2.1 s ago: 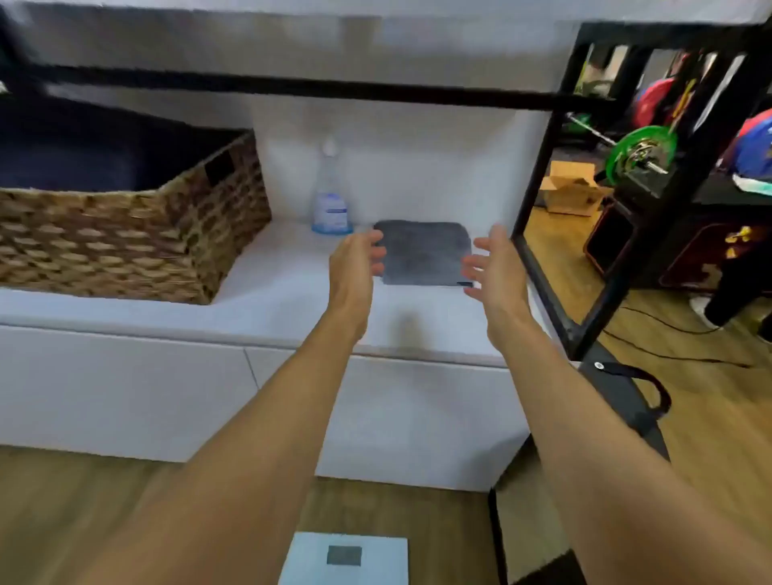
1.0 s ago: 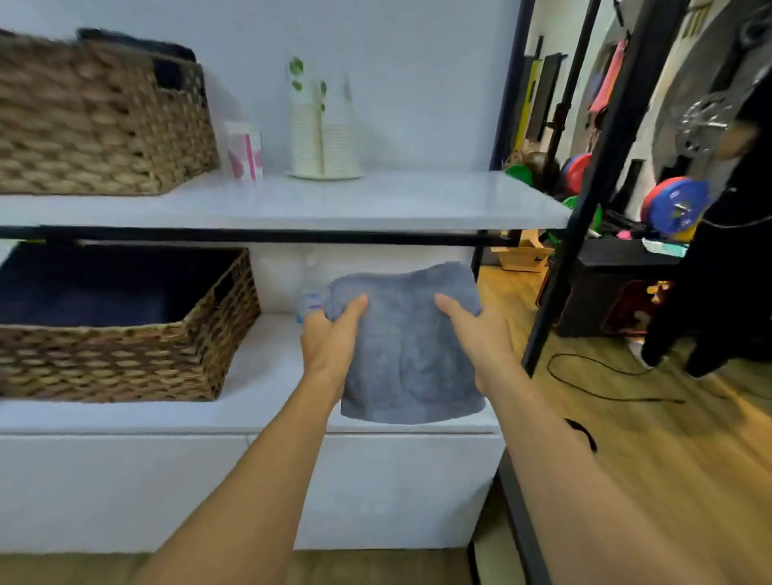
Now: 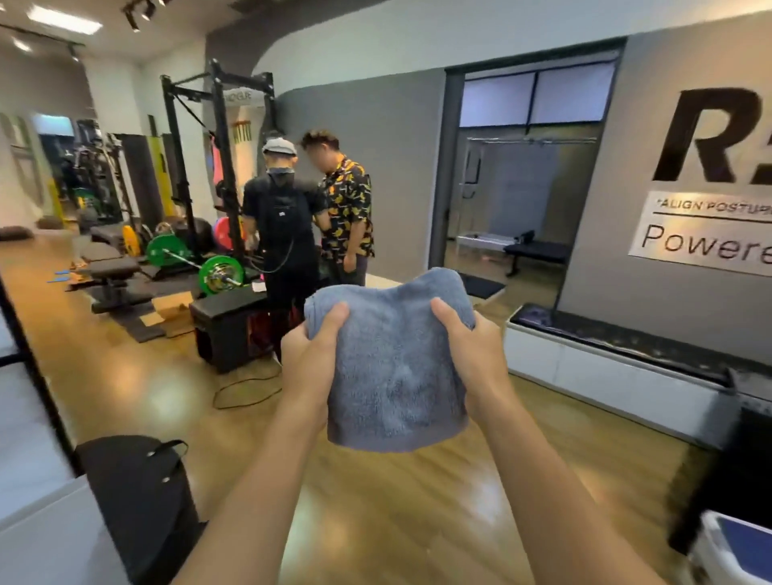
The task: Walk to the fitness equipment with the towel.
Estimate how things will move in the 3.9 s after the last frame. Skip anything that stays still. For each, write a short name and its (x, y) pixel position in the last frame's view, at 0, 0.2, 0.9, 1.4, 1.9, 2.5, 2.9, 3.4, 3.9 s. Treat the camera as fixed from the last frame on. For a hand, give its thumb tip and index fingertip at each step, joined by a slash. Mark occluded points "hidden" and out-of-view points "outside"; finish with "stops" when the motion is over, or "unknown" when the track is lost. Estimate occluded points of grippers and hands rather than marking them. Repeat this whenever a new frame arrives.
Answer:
gray-blue folded towel: (393, 361) (458, 325) (482, 240) (484, 221) (493, 212) (502, 205) (514, 207) (528, 208) (536, 212)
left hand: (348, 306)/(353, 320) (424, 282)/(427, 295) (467, 218)/(466, 226) (475, 205)/(475, 210) (486, 201)/(486, 203) (496, 196)/(497, 199) (509, 200)/(509, 202) (523, 201)/(523, 204) (533, 206)/(532, 210)
right hand: (432, 300)/(426, 315) (492, 279)/(485, 293) (501, 219)/(499, 228) (498, 207)/(498, 212) (504, 201)/(504, 205) (511, 198)/(511, 200) (523, 201)/(522, 203) (535, 203)/(535, 205) (542, 206)/(542, 209)

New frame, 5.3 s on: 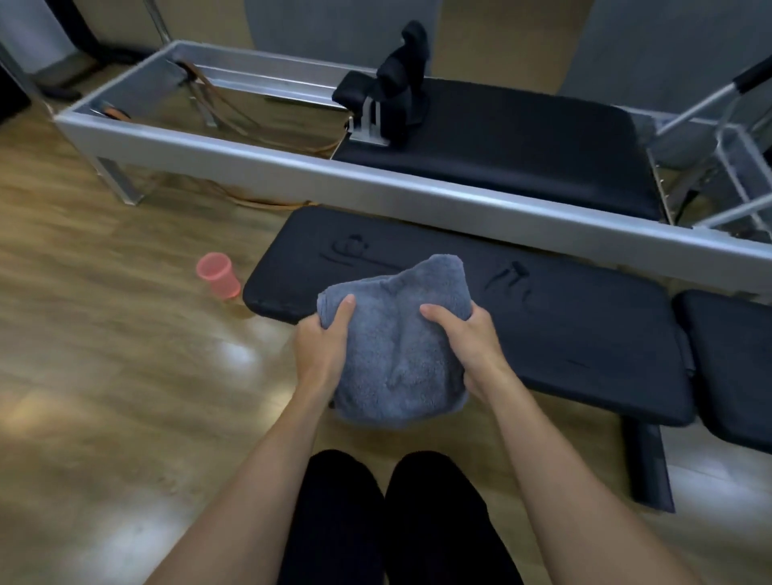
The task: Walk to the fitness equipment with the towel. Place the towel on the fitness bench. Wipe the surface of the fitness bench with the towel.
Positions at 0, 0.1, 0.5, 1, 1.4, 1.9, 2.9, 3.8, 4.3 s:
gray-blue folded towel: (397, 343) (396, 327) (392, 231) (351, 264) (348, 268) (348, 270) (291, 294) (300, 274) (351, 267)
left hand: (352, 297)/(355, 323) (353, 294)/(355, 311) (340, 276)/(341, 278) (305, 258)/(293, 253) (276, 249)/(274, 260) (291, 226)/(288, 221) (262, 206)/(286, 228) (264, 207)/(287, 228) (304, 200)/(304, 213)
right hand: (419, 303)/(428, 299) (416, 293)/(425, 286) (391, 207)/(405, 201) (330, 256)/(334, 253) (306, 266)/(328, 237) (317, 260)/(322, 242) (241, 293)/(266, 276) (262, 262)/(274, 259) (316, 245)/(325, 244)

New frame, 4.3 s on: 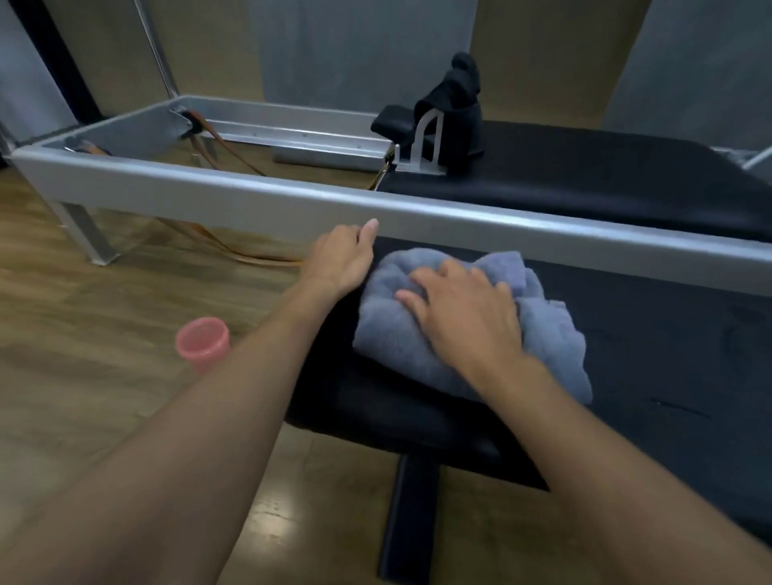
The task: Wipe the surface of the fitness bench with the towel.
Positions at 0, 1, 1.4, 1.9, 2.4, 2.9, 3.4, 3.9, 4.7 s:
gray-blue folded towel: (470, 326) (495, 356) (486, 275) (575, 403) (550, 270) (609, 385) (627, 314) (663, 339) (705, 303)
left hand: (370, 218)/(363, 244) (371, 240)/(362, 265) (384, 255)/(360, 253) (473, 266)/(459, 265) (446, 254)/(446, 253) (475, 247)/(468, 254) (494, 246)/(471, 256) (499, 252)/(475, 263) (583, 265)/(550, 278)
right hand: (406, 286)/(414, 287) (429, 316)/(436, 324) (441, 242)/(449, 245) (511, 366)/(517, 372) (503, 228)/(510, 240) (542, 345)/(551, 359) (577, 273)/(578, 284) (609, 306)/(613, 311) (658, 256)/(654, 267)

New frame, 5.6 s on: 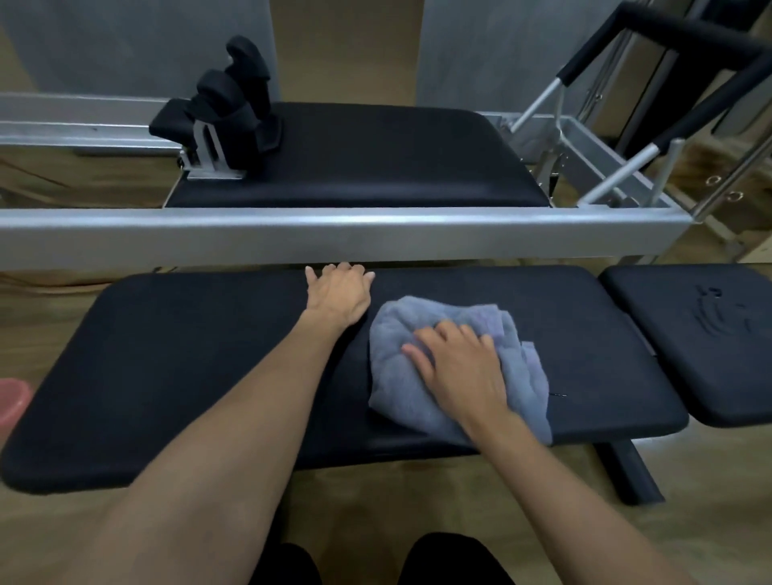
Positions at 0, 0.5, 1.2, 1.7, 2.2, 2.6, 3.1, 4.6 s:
gray-blue folded towel: (456, 372) (442, 277) (511, 407) (498, 286) (522, 320) (591, 408) (581, 350) (589, 279)
left hand: (364, 271)/(356, 281) (363, 266)/(353, 278) (406, 272)/(390, 283) (420, 265)/(402, 276) (423, 270)/(405, 282) (442, 268)/(415, 271) (460, 263)/(434, 270) (522, 269)/(506, 273)
right hand: (414, 341)/(424, 350) (404, 252)/(412, 254) (468, 386)/(472, 395) (464, 257)/(468, 263) (486, 301)/(488, 299) (550, 382)/(548, 388) (539, 320)/(537, 325) (561, 253)/(561, 260)

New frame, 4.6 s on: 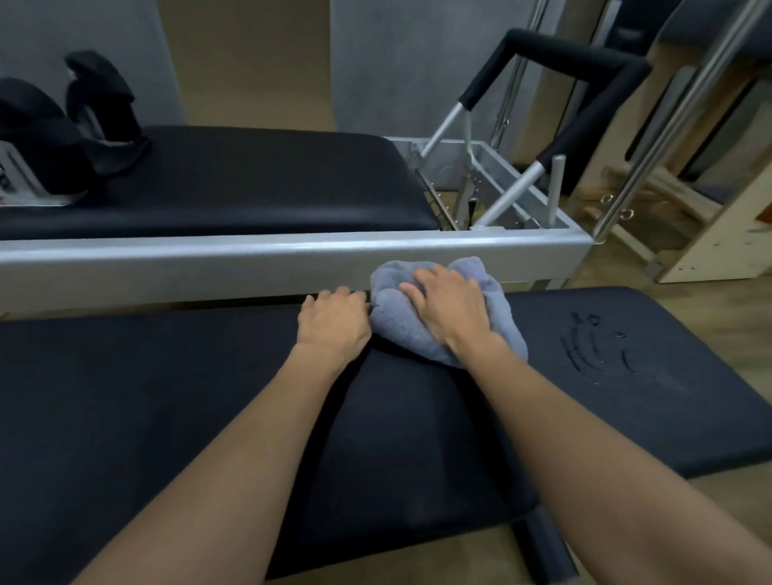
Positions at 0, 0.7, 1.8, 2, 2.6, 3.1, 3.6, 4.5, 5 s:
gray-blue folded towel: (446, 311) (608, 438) (564, 352) (608, 407) (577, 308) (662, 387) (651, 344) (759, 417) (652, 300)
left hand: (364, 303)/(354, 308) (390, 298)/(368, 305) (487, 277)/(470, 291) (503, 285)/(478, 292) (500, 277)/(478, 311) (503, 289)/(484, 293) (507, 290)/(486, 292) (562, 286)/(532, 301) (564, 291)/(524, 300)
right hand: (408, 282)/(417, 289) (560, 399)/(561, 407) (523, 330)/(526, 333) (560, 380)/(561, 388) (540, 284)/(539, 292) (620, 360)/(612, 371) (612, 316)/(608, 330) (718, 377)/(711, 393) (627, 264)/(622, 278)

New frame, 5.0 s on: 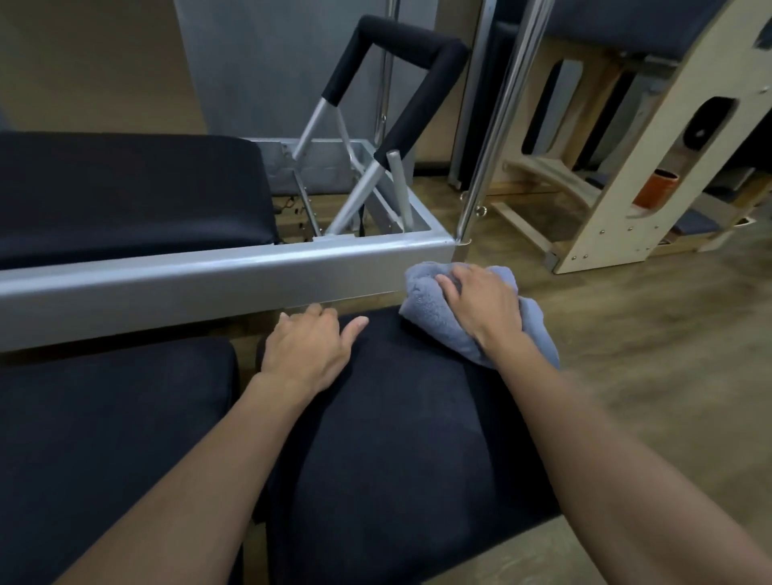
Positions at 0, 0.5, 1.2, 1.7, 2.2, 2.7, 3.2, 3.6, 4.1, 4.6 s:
gray-blue folded towel: (478, 312) (551, 429) (548, 432) (485, 341) (439, 398) (442, 378) (463, 324) (546, 473) (422, 322) (423, 515)
left hand: (360, 316)/(331, 327) (402, 323)/(379, 339) (503, 393)/(480, 392) (485, 178)/(492, 196) (405, 374)/(388, 334) (308, 320)/(306, 325) (298, 326)/(303, 333) (300, 326)/(306, 328) (300, 323)/(303, 313) (280, 341)/(282, 335)
right hand: (445, 273)/(451, 288) (515, 384)/(516, 396) (544, 359)/(538, 345) (513, 304)/(506, 222) (483, 359)/(501, 333) (375, 365)/(404, 314) (433, 312)/(438, 315) (486, 442)/(508, 426) (360, 300)/(366, 298) (332, 510)/(320, 432)

